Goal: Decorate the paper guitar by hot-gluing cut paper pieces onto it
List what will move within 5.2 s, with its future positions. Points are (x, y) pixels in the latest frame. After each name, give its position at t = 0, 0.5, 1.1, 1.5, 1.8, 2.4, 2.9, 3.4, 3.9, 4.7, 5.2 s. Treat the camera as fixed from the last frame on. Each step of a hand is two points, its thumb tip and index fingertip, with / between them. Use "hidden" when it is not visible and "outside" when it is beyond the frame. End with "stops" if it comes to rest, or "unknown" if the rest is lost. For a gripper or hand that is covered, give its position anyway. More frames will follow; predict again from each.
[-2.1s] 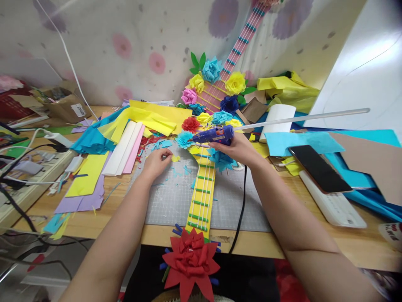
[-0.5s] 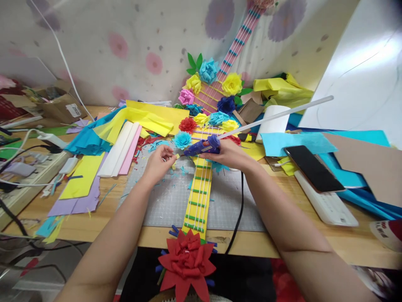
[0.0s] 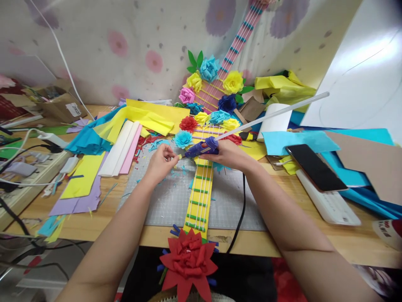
blue hot glue gun: (205, 148) (206, 146) (206, 146) (206, 147) (216, 139) (246, 143) (252, 141) (255, 141) (258, 141) (257, 141) (251, 141)
left hand: (179, 157)/(171, 153) (180, 158)/(172, 154) (180, 158)/(172, 154) (180, 157)/(170, 153) (179, 155)/(169, 151) (179, 155)/(171, 151) (179, 152)/(180, 143) (183, 150)/(182, 140) (186, 150)/(187, 140) (184, 155)/(178, 146) (170, 156)/(170, 153)
right hand: (200, 157)/(201, 153) (201, 156)/(200, 152) (201, 155)/(201, 152) (201, 156)/(200, 153) (210, 148)/(209, 145) (238, 147)/(235, 155) (243, 146)/(239, 155) (246, 146)/(240, 155) (249, 144)/(243, 152) (247, 145)/(242, 153) (239, 144)/(239, 153)

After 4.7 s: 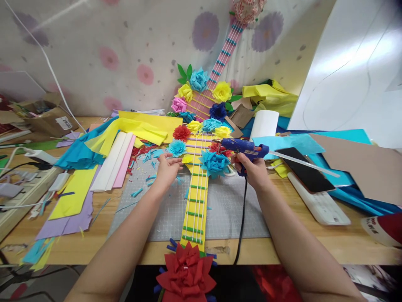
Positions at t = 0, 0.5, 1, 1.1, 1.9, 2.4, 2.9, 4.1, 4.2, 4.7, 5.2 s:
blue hot glue gun: (247, 149) (242, 150) (236, 153) (227, 157) (203, 168) (202, 169) (201, 169) (201, 170) (201, 169) (202, 169) (204, 168)
small yellow paper piece: hidden hidden (171, 163) (171, 164) (177, 164) (175, 165) (175, 165) (177, 166) stops
left hand: (179, 165)/(172, 156) (165, 166)/(165, 163) (168, 164)/(168, 166) (169, 164)/(168, 165) (176, 165)/(175, 165) (173, 165)/(174, 164) (173, 165)/(173, 165) (175, 166)/(176, 166) stops
right hand: (238, 154)/(235, 161) (230, 153)/(231, 161) (225, 156)/(227, 164) (217, 163)/(220, 165) (195, 176)/(199, 171) (195, 176)/(200, 174) (195, 176)/(199, 173) (196, 176)/(199, 172) (195, 176)/(199, 172) (196, 176)/(200, 173) (198, 174)/(202, 172)

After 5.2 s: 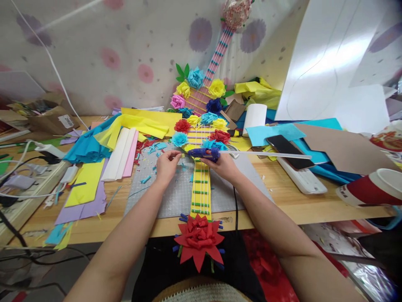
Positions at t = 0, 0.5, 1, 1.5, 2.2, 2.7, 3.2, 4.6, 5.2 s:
blue hot glue gun: (206, 154) (226, 144) (229, 141) stops
left hand: (181, 154)/(181, 155) (182, 153)/(173, 152) (182, 157)/(177, 157) (185, 160)/(184, 158) (186, 155)/(188, 156) (187, 153)/(188, 155) (186, 152)/(188, 155) (189, 153)/(185, 147) (190, 153)/(184, 145)
right hand: (201, 159)/(204, 158) (218, 148)/(220, 156) (221, 144)/(221, 154) stops

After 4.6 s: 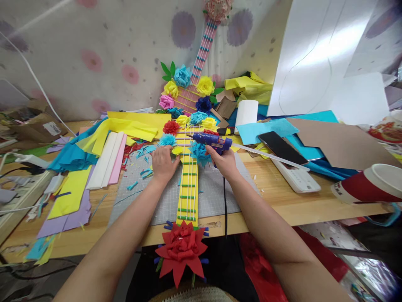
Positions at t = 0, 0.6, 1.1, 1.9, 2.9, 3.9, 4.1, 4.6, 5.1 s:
blue hot glue gun: (214, 141) (215, 141) (214, 141) (212, 143) (210, 146) (204, 152) (199, 157) stops
left hand: (177, 155)/(172, 150) (178, 156)/(172, 148) (172, 156)/(170, 147) (160, 155)/(162, 155) (171, 160)/(169, 154) (172, 157)/(166, 160) (175, 157)/(169, 160) stops
right hand: (206, 146)/(207, 155) (207, 146)/(208, 154) (206, 146)/(208, 155) (205, 147)/(207, 155) (203, 151)/(204, 152) (197, 158)/(200, 158) (194, 163)/(199, 163) stops

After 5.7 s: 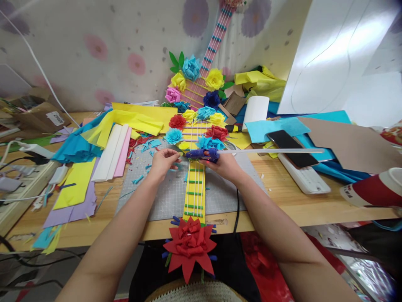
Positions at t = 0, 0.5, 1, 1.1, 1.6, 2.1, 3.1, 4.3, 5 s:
blue hot glue gun: (205, 154) (205, 154) (207, 152) (214, 150) (261, 144) (251, 145) stops
small yellow paper piece: (181, 154) (182, 154) (182, 155) (182, 154) (177, 147) (174, 147) (171, 148) (180, 150) hidden
left hand: (183, 154)/(177, 155) (184, 154)/(178, 155) (184, 155)/(178, 156) (183, 154)/(178, 155) (177, 149)/(173, 148) (174, 148)/(169, 148) (169, 149)/(159, 147) (180, 150)/(170, 146) (182, 153)/(172, 143)
right hand: (201, 160)/(203, 159) (201, 160)/(203, 159) (203, 158)/(205, 156) (207, 157)/(209, 156) (250, 148)/(251, 154) (242, 148)/(248, 150) (177, 150)/(180, 135) (186, 145)/(183, 135) (186, 145)/(183, 136)

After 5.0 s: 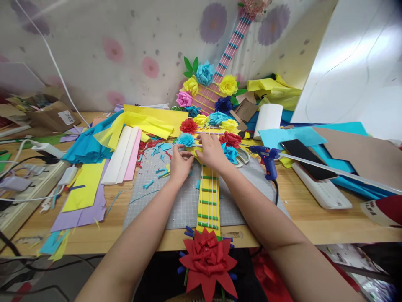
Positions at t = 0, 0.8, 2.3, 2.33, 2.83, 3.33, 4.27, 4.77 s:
blue hot glue gun: (267, 156) (267, 156) (267, 156) (267, 156) (267, 156) (267, 156) (267, 154) (238, 150)
small yellow paper piece: hidden hidden hidden hidden hidden (187, 152) (193, 159) (193, 161)
left hand: (194, 158)/(184, 148) (164, 150)/(160, 143) (168, 161)/(167, 162) (169, 160)/(167, 160) (183, 168)/(183, 150) (190, 155)/(184, 156) (195, 159)/(190, 161) (194, 161)/(191, 163)
right hand: (198, 150)/(196, 140) (199, 143)/(196, 139) (188, 159)/(186, 161) (188, 159)/(186, 160) (185, 164)/(179, 153) (186, 152)/(190, 147) (254, 160)/(266, 165) (231, 157)/(233, 161)

